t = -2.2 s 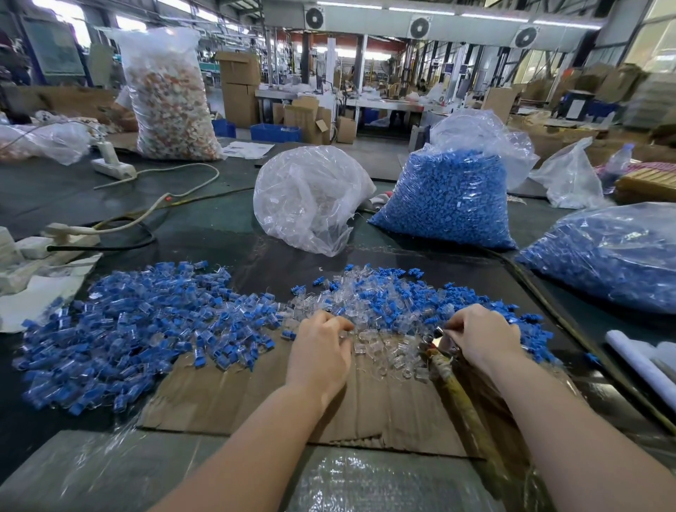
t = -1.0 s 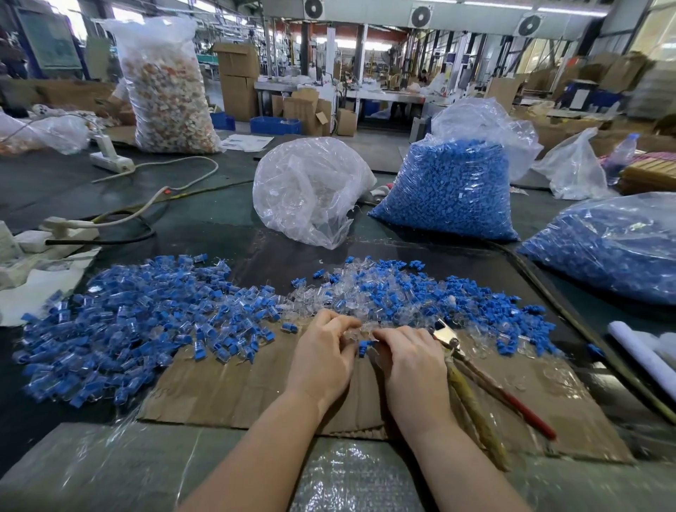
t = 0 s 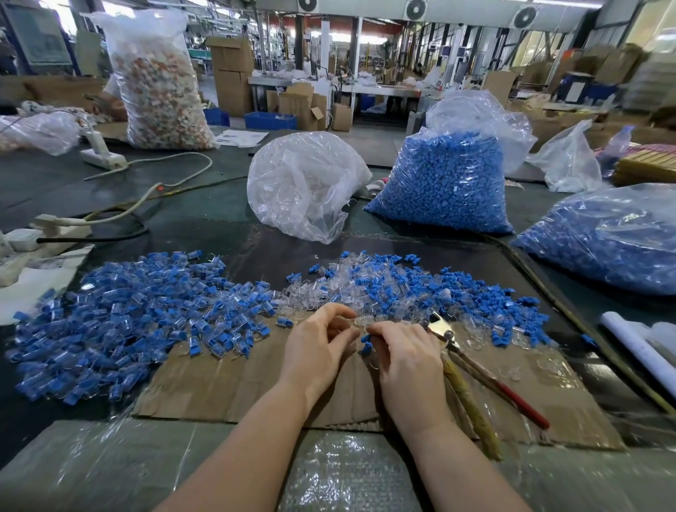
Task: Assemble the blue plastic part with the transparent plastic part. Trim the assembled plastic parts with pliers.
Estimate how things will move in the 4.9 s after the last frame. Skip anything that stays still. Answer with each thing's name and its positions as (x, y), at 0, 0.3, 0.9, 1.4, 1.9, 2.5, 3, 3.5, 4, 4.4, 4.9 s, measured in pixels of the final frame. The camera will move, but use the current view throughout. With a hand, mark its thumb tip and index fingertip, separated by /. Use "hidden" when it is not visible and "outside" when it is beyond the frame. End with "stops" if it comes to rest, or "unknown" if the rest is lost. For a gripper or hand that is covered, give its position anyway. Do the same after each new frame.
pliers with red and yellow handles: (467, 371) (467, 371) (467, 371) (467, 371) (467, 371) (467, 371) (467, 371) (449, 358) (420, 338) (412, 355) (417, 354)
small blue plastic part: (367, 339) (367, 338) (366, 337) (368, 335) (366, 334) (366, 336) (366, 336) (363, 328) (364, 307) stops
small transparent plastic part: (356, 323) (364, 331) (361, 333) (364, 334) (361, 332) (361, 334) (362, 335) hidden hidden hidden hidden
left hand: (358, 329)/(360, 317) (366, 337)/(370, 317) (356, 334)/(362, 328) (362, 340)/(364, 335) (356, 332)/(363, 329) (356, 333)/(363, 330) (361, 336)/(363, 331) (358, 328)/(358, 327) (360, 308)/(361, 308) stops
right hand: (378, 346)/(370, 333) (374, 347)/(369, 336) (371, 339)/(371, 336) (371, 341)/(374, 344) (370, 344)/(364, 322) (366, 340)/(357, 324) (363, 343)/(358, 327) (422, 368)/(465, 353) (405, 343)/(418, 356) (391, 352)/(399, 366) (407, 369)/(407, 365)

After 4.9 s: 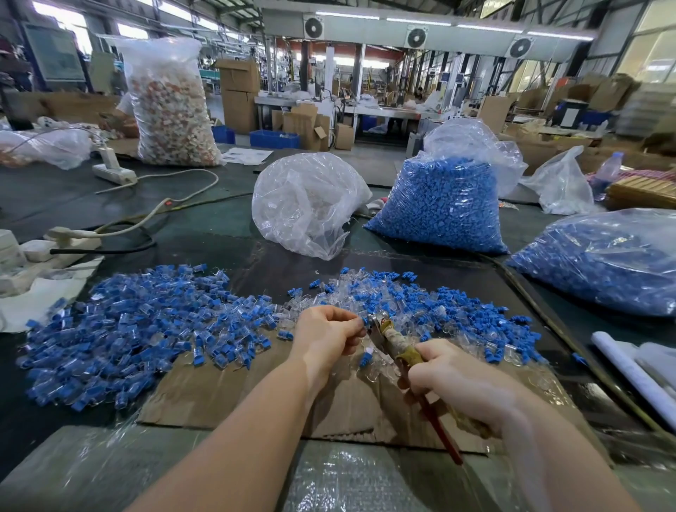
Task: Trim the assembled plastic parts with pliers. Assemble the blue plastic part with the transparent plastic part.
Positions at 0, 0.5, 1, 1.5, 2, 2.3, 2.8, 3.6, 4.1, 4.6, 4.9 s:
pliers with red and yellow handles: (408, 364) (406, 361) (455, 362) (448, 358) (470, 385) stops
small blue plastic part: hidden hidden hidden hidden hidden (360, 355) (365, 352) (373, 348) (368, 347) stops
small transparent plastic part: hidden hidden hidden (369, 350) (369, 350) (355, 336) (352, 337) (361, 340) (363, 346) stops
left hand: (357, 322)/(360, 323) (360, 321)/(363, 319) (241, 296)/(244, 290) (375, 347)/(375, 336) (369, 349)/(373, 339) (349, 333)/(358, 329) (345, 335)/(353, 326) (355, 343)/(363, 337) (361, 349)/(365, 344) (354, 343)/(362, 340) (357, 343)/(364, 342)
right hand: (401, 382)/(401, 378) (397, 365)/(402, 367) (435, 367)/(460, 351) (432, 354)/(455, 341) (399, 352)/(390, 332) (367, 348)/(355, 334) (362, 341)/(359, 338) (372, 355)/(366, 335) (373, 354)/(368, 351) (364, 355)/(363, 336) (366, 355)/(365, 352)

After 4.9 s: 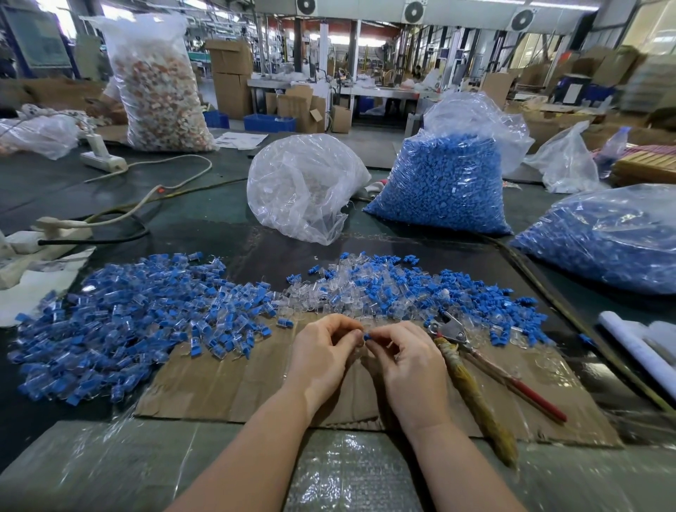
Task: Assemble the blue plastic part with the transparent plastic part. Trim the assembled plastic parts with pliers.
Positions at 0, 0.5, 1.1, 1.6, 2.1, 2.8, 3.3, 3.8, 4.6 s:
pliers with red and yellow handles: (475, 372) (475, 372) (475, 372) (459, 355) (412, 345) (414, 354) (430, 342) (464, 355) (478, 365)
small blue plastic part: (367, 337) (368, 336) (365, 336) (361, 325) (368, 305) (366, 312) hidden hidden hidden
left hand: (358, 330)/(366, 328) (363, 333)/(367, 329) (362, 333)/(363, 328) (358, 324)/(358, 322) (365, 302)/(366, 302) (359, 309)/(360, 310) (321, 298)/(326, 295) (302, 302)/(305, 290) (346, 324)/(348, 314)
right hand: (368, 341)/(367, 338) (364, 342)/(364, 330) (387, 331)/(398, 306) (448, 358)/(474, 347) (403, 327)/(413, 363) (399, 353)/(410, 361) (411, 353)/(423, 349) (443, 357)/(475, 331) (420, 306)/(440, 308)

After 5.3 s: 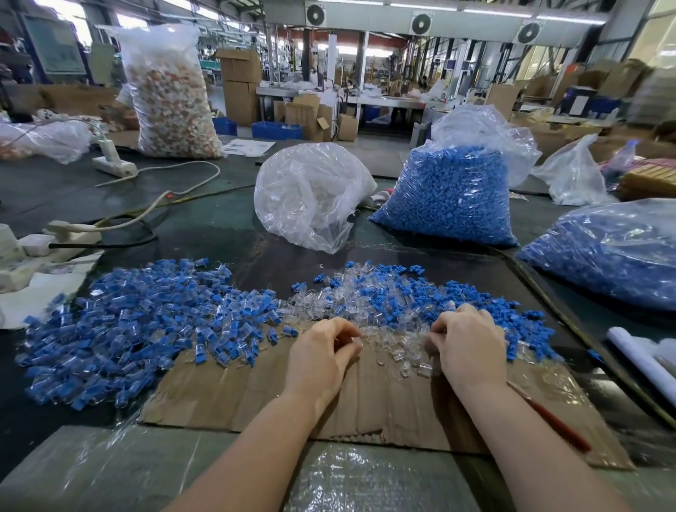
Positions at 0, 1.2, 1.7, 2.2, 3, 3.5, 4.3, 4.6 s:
pliers with red and yellow handles: (518, 395) (518, 395) (518, 395) (518, 395) (480, 376) (417, 346) (409, 362) (411, 362)
small blue plastic part: hidden (385, 352) (385, 353) (386, 353) (378, 340) (368, 327) (362, 326) (364, 323)
small transparent plastic part: (358, 340) (384, 340) (382, 349) (383, 350) hidden hidden hidden hidden
left hand: (362, 339)/(363, 333) (378, 348)/(384, 342) (378, 350)/(383, 344) (380, 350)/(383, 344) (372, 340)/(373, 335) (364, 330)/(365, 325) (357, 323)/(356, 320) (359, 322)/(358, 317)
right hand: (427, 321)/(431, 323) (383, 359)/(384, 340) (383, 360)/(386, 361) (382, 361)/(388, 366) (463, 383)/(504, 368) (407, 344)/(418, 369) (387, 358)/(403, 376) (384, 346)/(398, 370)

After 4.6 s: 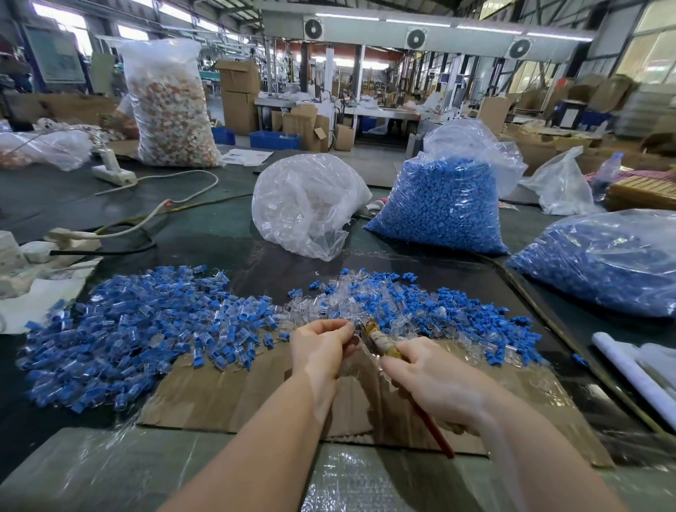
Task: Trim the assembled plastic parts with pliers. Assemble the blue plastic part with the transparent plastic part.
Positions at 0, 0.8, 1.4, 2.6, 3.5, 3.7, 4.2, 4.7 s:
pliers with red and yellow handles: (394, 359) (446, 361) (447, 361) hidden hidden hidden (465, 384) (465, 384)
small blue plastic part: hidden hidden hidden hidden hidden hidden (372, 339) (361, 348)
left hand: (353, 327)/(351, 323) (259, 301)/(265, 295) (322, 319)/(327, 306) (360, 343)/(368, 329) (370, 343)/(369, 337) (370, 343)/(369, 339) (355, 344)/(358, 329) (356, 345)/(365, 339)
right hand: (375, 350)/(389, 373) (433, 359)/(443, 361) (429, 363)/(454, 346) (391, 306)/(388, 304) (387, 309)/(377, 299) (380, 301)/(383, 298) (380, 343)/(375, 331) (361, 350)/(368, 360)

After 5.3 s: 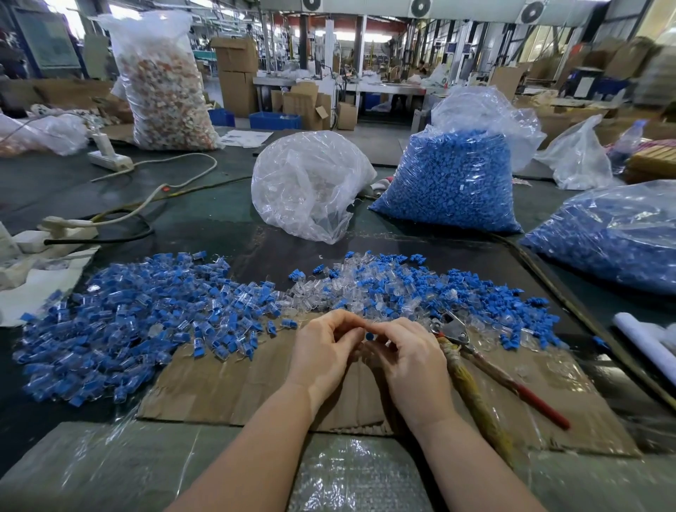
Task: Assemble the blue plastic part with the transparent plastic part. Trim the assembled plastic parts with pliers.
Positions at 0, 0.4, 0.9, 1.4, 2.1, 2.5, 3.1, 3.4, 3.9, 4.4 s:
pliers with red and yellow handles: (481, 371) (481, 371) (464, 362) (415, 345) (414, 357) (417, 353) (475, 357) (472, 364) hidden hidden
small blue plastic part: (370, 337) (370, 337) (365, 327) (372, 308) (374, 312) (377, 315) hidden hidden hidden hidden
left hand: (361, 331)/(374, 326) (365, 333)/(371, 328) (362, 325)/(363, 321) (366, 313)/(367, 308) (365, 310)/(366, 305) (370, 314)/(369, 310) (236, 293)/(243, 284) (296, 299)/(302, 288) (350, 317)/(353, 307) (360, 324)/(360, 314)
right hand: (361, 339)/(361, 325) (363, 341)/(364, 324) (445, 369)/(482, 347) (409, 342)/(421, 375) (409, 370)/(415, 375) (408, 354)/(417, 371) (457, 363)/(478, 333) (450, 362)/(486, 330) (440, 298)/(435, 285) (428, 290)/(418, 278)

